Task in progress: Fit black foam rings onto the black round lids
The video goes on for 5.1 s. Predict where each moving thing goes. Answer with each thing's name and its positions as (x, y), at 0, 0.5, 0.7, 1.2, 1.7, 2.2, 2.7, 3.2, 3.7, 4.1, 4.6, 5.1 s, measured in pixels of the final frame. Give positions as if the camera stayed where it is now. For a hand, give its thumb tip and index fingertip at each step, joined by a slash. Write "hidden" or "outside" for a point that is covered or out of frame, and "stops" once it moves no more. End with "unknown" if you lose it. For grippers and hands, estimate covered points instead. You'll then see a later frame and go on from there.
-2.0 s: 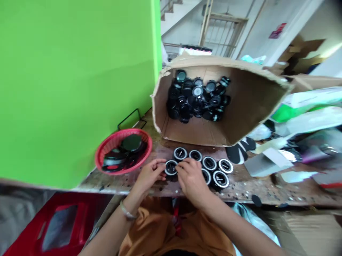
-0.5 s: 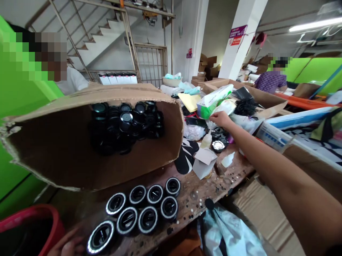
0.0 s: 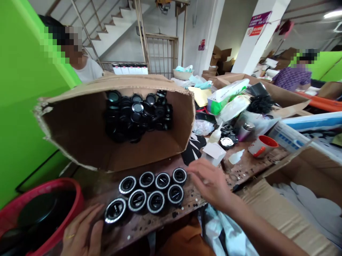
small grey scrap: hidden hidden hidden hidden hidden hidden hidden (211, 188) (228, 169) hidden hidden hidden
left hand: (102, 224)/(104, 208) (98, 239)/(97, 217) (95, 246)/(96, 224) (102, 244)/(108, 224) (116, 245)/(114, 224) (157, 219)/(161, 203) (163, 217)/(166, 200) (184, 212)/(182, 191) (192, 206)/(187, 185) (177, 233)/(182, 214) (157, 251)/(164, 235) outside/(155, 245)
right hand: (193, 173)/(185, 172) (150, 235)/(138, 230) (134, 230)/(120, 220) (131, 218)/(123, 209) (158, 217)/(153, 198) (177, 205)/(183, 178) (186, 198)/(186, 182) (206, 182)/(202, 176) (238, 174)/(233, 166) (254, 225)/(248, 228) (240, 244)/(236, 244) (185, 161)/(190, 156)

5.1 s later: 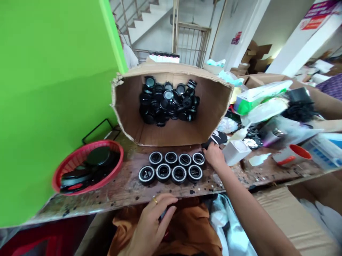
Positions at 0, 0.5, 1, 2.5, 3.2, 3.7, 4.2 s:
black foam ring: hidden hidden hidden hidden hidden (178, 170) (154, 184)
black foam ring: hidden hidden hidden hidden (147, 206) (149, 210) (150, 214)
oblong foam ring backing sheet: (208, 143) (210, 148) (184, 168) (155, 164) (167, 193) (175, 194) (169, 214)
left hand: (172, 208)/(179, 202) (161, 206)/(167, 201) (186, 191)/(186, 179) (161, 172)/(160, 179) (173, 187)/(172, 190) unknown
right hand: (205, 149)/(210, 147) (210, 151)/(214, 148) (195, 174)/(197, 167) (164, 212)/(165, 214) (176, 179)/(172, 182) (186, 180)/(183, 186) (174, 187)/(168, 181)

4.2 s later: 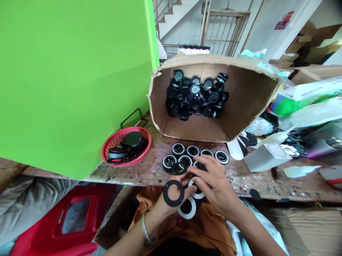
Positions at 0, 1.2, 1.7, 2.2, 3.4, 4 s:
black round lid: (169, 162) (169, 162) (169, 162) (169, 162) (169, 162) (173, 172)
black foam ring: hidden (203, 180) (246, 207) outside (185, 175) (183, 169)
black foam ring: (179, 169) (185, 172) (202, 174) (191, 164) (150, 163) (153, 164)
black foam ring: (174, 193) (179, 192) (198, 202) (182, 191) (155, 190) (150, 177)
oblong foam ring backing sheet: (191, 198) (198, 202) (232, 211) outside hidden hidden
left hand: (200, 186)/(198, 165) (209, 188)/(207, 179) (229, 199)/(219, 179) (211, 182)/(202, 173) (171, 169)/(170, 163) (170, 169)/(167, 167)
right hand: (198, 175)/(192, 169) (211, 182)/(206, 184) (259, 197)/(252, 204) outside (191, 180)/(192, 185) (188, 173)/(189, 176)

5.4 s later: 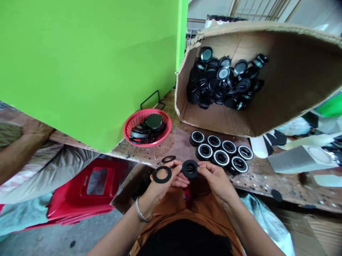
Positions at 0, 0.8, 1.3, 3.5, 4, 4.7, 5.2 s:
black round lid: (190, 169) (190, 169) (190, 169) (134, 120) stops
black round lid: (205, 151) (205, 151) (205, 151) (196, 156) (195, 156) (187, 163) (196, 172)
black foam ring: (190, 169) (190, 169) (190, 169) (134, 120) stops
black foam ring: (169, 159) (168, 159) (169, 158) (179, 166) (191, 182) (210, 172) (198, 172)
black foam ring: (162, 174) (162, 175) (164, 175) (169, 192) (174, 200) (169, 152) (166, 176)
left hand: (186, 166)/(184, 168) (186, 165)/(184, 168) (188, 165)/(184, 166) (189, 182)/(193, 179) (191, 194)/(192, 198) (191, 154)/(185, 157) (191, 167)/(188, 172)
right hand: (197, 167)/(198, 173) (197, 167)/(198, 172) (198, 167)/(199, 173) (196, 164)/(194, 158) (197, 184)/(192, 187) (220, 172)/(220, 180) (206, 170)/(206, 172)

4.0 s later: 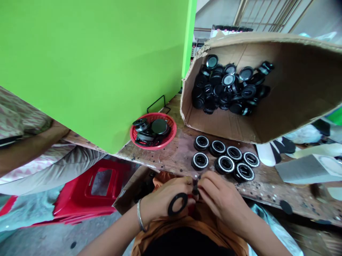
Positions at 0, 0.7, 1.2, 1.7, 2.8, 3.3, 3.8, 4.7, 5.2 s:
black round lid: (200, 161) (192, 167) (201, 176) (200, 177) (200, 177) (200, 177) (199, 176) hidden hidden
black foam ring: (195, 187) (215, 178) (202, 176) (200, 177) (199, 177) (200, 177) (199, 176) hidden hidden
black foam ring: (177, 204) (173, 155) (170, 179) (170, 179) (173, 179) (176, 175) (181, 182) (182, 166) (209, 181)
left hand: (195, 199)/(196, 203) (196, 159)/(190, 161) (195, 172)/(192, 176) (195, 172)/(192, 178) (196, 172)/(192, 171) (200, 171)/(196, 170) (204, 184)/(198, 173) (199, 156)/(199, 157) (226, 178)/(227, 166)
right hand: (202, 189)/(197, 191) (225, 178)/(225, 186) (210, 175)/(211, 178) (208, 176)/(210, 181) (208, 175)/(209, 183) (205, 172)/(206, 176) (203, 171)/(205, 174) (238, 171)/(234, 173) (227, 179)/(224, 183)

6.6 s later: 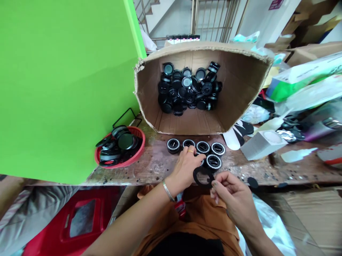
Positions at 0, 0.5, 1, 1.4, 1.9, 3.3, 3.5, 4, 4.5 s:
black round lid: (199, 161) (180, 172) (182, 171) (182, 171) (183, 172) (183, 172) (183, 173) (181, 173) (107, 143)
black foam ring: (203, 177) (198, 174) (183, 171) (181, 171) (180, 171) (181, 171) (181, 172) (180, 173) (107, 142)
left hand: (203, 164)/(206, 159) (181, 163)/(176, 166) (174, 171)/(174, 174) (174, 171)/(173, 175) (174, 170)/(174, 175) (178, 166)/(178, 166) (181, 166)/(178, 166) (183, 174)/(179, 166) (109, 140)/(102, 133)
right hand: (211, 182)/(214, 186) (207, 172)/(210, 179) (190, 168)/(191, 167) (186, 167)/(186, 166) (185, 166)/(186, 166) (181, 163)/(186, 167) (179, 161)/(186, 166) (182, 176)/(187, 169) (193, 182)/(196, 185)

